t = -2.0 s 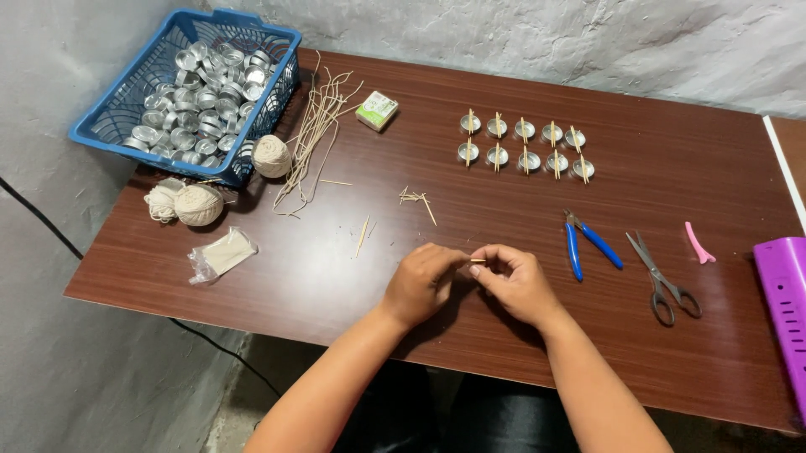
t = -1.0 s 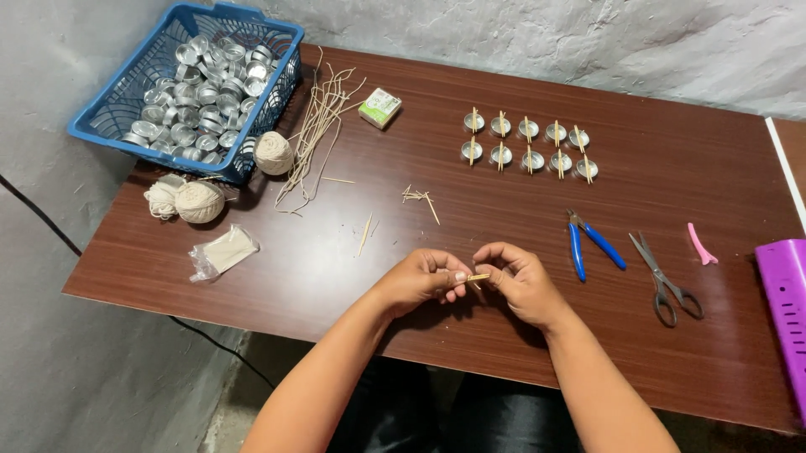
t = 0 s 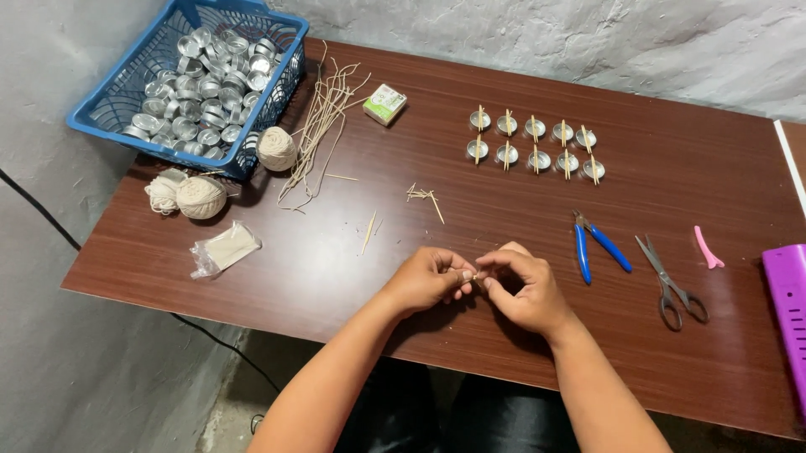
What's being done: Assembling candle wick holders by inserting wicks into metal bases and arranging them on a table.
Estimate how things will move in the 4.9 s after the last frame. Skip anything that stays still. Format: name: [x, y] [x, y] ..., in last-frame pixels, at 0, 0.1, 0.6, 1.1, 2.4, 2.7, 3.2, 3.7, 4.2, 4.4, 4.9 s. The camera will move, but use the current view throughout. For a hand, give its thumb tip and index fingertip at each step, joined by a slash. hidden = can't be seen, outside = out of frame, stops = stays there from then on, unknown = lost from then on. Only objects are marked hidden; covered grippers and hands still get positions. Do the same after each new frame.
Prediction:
pair of toothpicks clamping a wick: [476, 277] [474, 276] [476, 270] [476, 269] [477, 255] [474, 252] [477, 261] [483, 255] stops
left hand: [470, 275]/[474, 274] [470, 271]/[474, 271] [469, 267]/[472, 267] [467, 267]/[469, 263] [466, 256]/[472, 251] [465, 254]/[470, 246] [469, 263]/[471, 253] [322, 145]/[319, 146] [233, 148]/[212, 127] [218, 137]/[222, 133] [220, 135]/[209, 125]
right hand: [484, 281]/[476, 263] [482, 279]/[476, 265] [485, 271]/[480, 261] [477, 274]/[475, 266] [471, 260]/[466, 264] [482, 260]/[477, 247] [479, 255]/[476, 255] [500, 248]/[495, 251] stops

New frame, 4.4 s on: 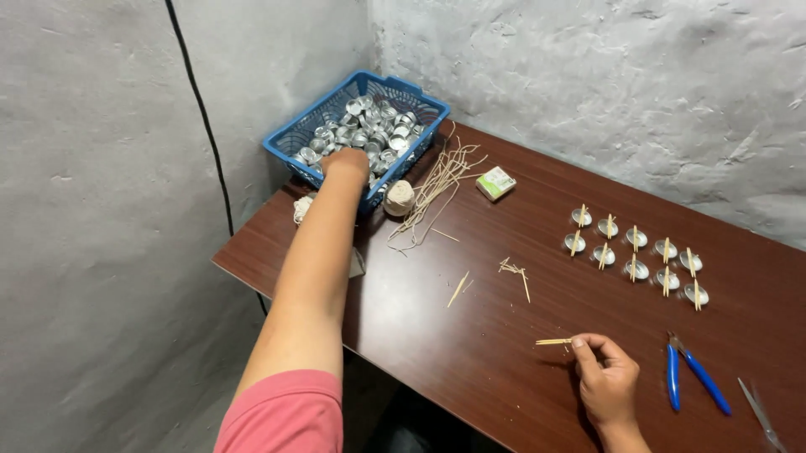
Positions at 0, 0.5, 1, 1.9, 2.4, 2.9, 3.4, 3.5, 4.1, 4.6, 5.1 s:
pair of toothpicks clamping a wick: [555, 341] [554, 339] [553, 339] [553, 339] [529, 328] [570, 358] [557, 365] stops
aluminium tealight cup: hidden hidden hidden hidden [459, 251] [550, 361] [559, 368] stops
left hand: [355, 177]/[357, 175] [357, 176]/[350, 166] [357, 178]/[349, 164] [360, 175]/[357, 172] [458, 263]/[463, 236] [532, 373]/[543, 336] [540, 381]/[552, 336] [539, 380]/[551, 335] [534, 384]/[546, 344] [542, 382]/[553, 350] [530, 380]/[545, 352]
right hand: [579, 341]/[574, 343] [578, 337]/[573, 339] [576, 338]/[573, 340] [576, 338]/[572, 339] [542, 321]/[538, 322] [565, 350]/[558, 348] [556, 358]/[552, 357] [557, 357]/[552, 355] [567, 367]/[561, 355] [566, 371]/[559, 366] [563, 377]/[559, 356]

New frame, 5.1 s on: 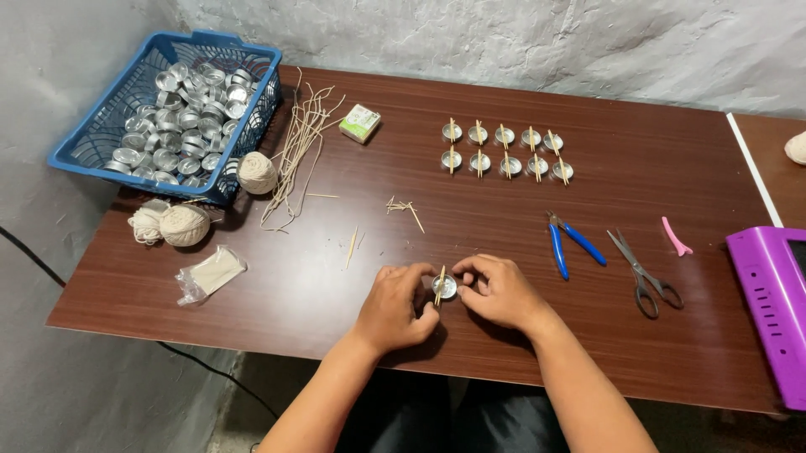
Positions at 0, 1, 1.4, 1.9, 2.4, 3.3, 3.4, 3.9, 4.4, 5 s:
pair of toothpicks clamping a wick: [441, 286] [455, 239] [451, 197] stops
aluminium tealight cup: [445, 287] [459, 239] [453, 198] stops
pair of wooden toothpicks: [353, 244] [353, 244] [353, 244] [353, 244] [355, 238] [412, 240] [422, 253] [437, 277] [431, 264] [431, 272]
left hand: [432, 307]/[437, 276] [427, 307]/[433, 278] [428, 308]/[434, 279] [428, 305]/[435, 281] [356, 253]/[346, 247] [406, 256]/[405, 230] [419, 263]/[426, 252] [431, 285]/[436, 280] [428, 276]/[431, 269] [432, 278]/[438, 274]
right hand: [462, 291]/[454, 274] [464, 254]/[462, 226] [456, 211]/[458, 188] [471, 220]/[469, 190] [484, 260]/[480, 252] [487, 255]/[486, 248] [491, 254]/[488, 246] [490, 257]/[487, 250] [491, 257]/[486, 244] [434, 270]/[425, 263]

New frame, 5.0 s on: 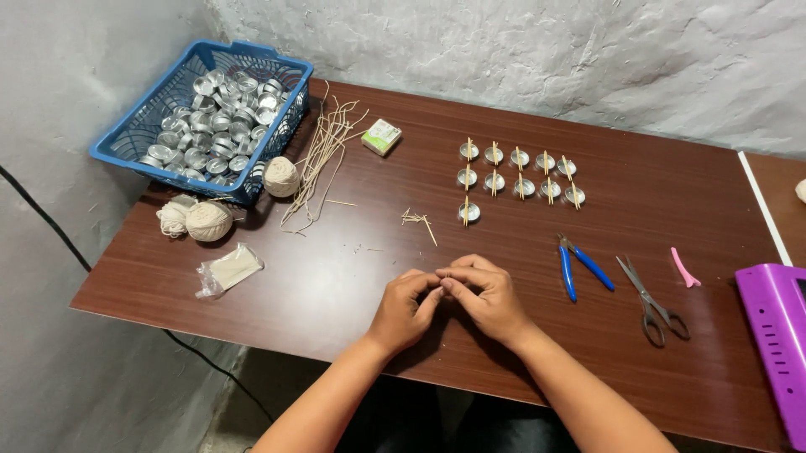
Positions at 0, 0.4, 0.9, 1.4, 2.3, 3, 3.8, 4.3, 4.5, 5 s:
pair of wooden toothpicks: [443, 282] [472, 273] [471, 278] stops
short piece of wick: hidden hidden hidden hidden hidden hidden [408, 211] [404, 202] [403, 196] [456, 264]
left hand: [442, 289]/[448, 285] [420, 256]/[423, 246] [401, 215]/[399, 217] [389, 207]/[389, 211] [401, 219]/[405, 218] [404, 219]/[402, 219] [403, 213]/[407, 208] [406, 204]/[407, 198] [400, 198]/[402, 193] [450, 268]/[456, 259]
right hand: [446, 280]/[437, 272] [473, 267]/[466, 264] [470, 268]/[465, 264] [469, 267]/[464, 263] [467, 269]/[462, 265] [467, 269]/[461, 265] [467, 270]/[461, 267] [467, 268]/[461, 264] [468, 269]/[460, 265] [468, 276]/[466, 271]

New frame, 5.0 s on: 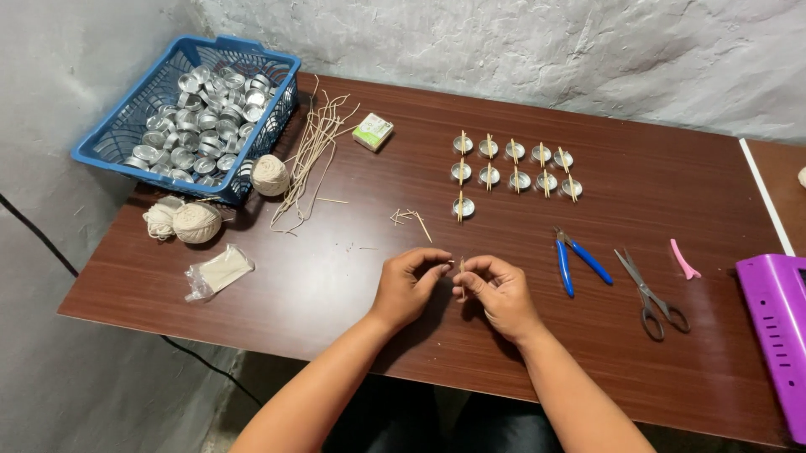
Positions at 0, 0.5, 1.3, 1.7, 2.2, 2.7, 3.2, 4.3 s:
pair of wooden toothpicks: [462, 277] [458, 282] [456, 274] [455, 274] [451, 274] [443, 266] [441, 268] [443, 258]
left hand: [445, 266]/[451, 257] [447, 272]/[453, 266] [447, 275]/[452, 255] [447, 276]/[458, 257] [437, 272]/[453, 264] [437, 271]/[434, 229] [437, 274]/[427, 224] [451, 270]/[455, 265]
right hand: [463, 273]/[461, 269] [459, 274]/[457, 270] [457, 273]/[456, 269] [456, 272]/[456, 272] [450, 279]/[449, 264] [451, 272]/[447, 267] [449, 274]/[442, 268] [455, 271]/[450, 269]

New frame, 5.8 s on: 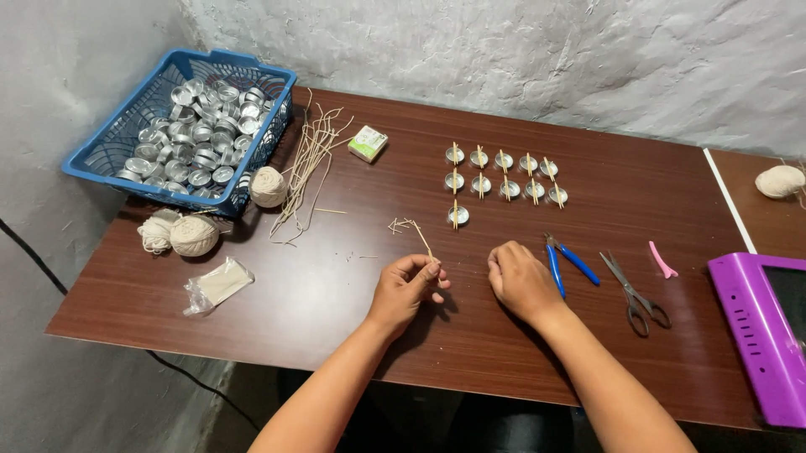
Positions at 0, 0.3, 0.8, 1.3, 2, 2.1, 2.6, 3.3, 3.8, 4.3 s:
pair of wooden toothpicks: [431, 258] [451, 277] [456, 280] [453, 279] [471, 306] [473, 309] [457, 290] stops
short piece of wick: hidden [477, 280] [461, 286] [457, 287] hidden hidden hidden [462, 291] stops
left hand: [437, 264]/[440, 264] [455, 281]/[458, 281] [457, 287]/[461, 284] [455, 282]/[460, 281] [468, 306]/[467, 311] [467, 309]/[468, 313] [459, 294]/[461, 299] stops
right hand: [492, 265]/[495, 262] [480, 285]/[478, 281] [466, 284]/[463, 282] [461, 289]/[461, 284] [468, 293]/[467, 298] [466, 297]/[470, 299] [456, 289]/[466, 288] [460, 287]/[456, 288] stops

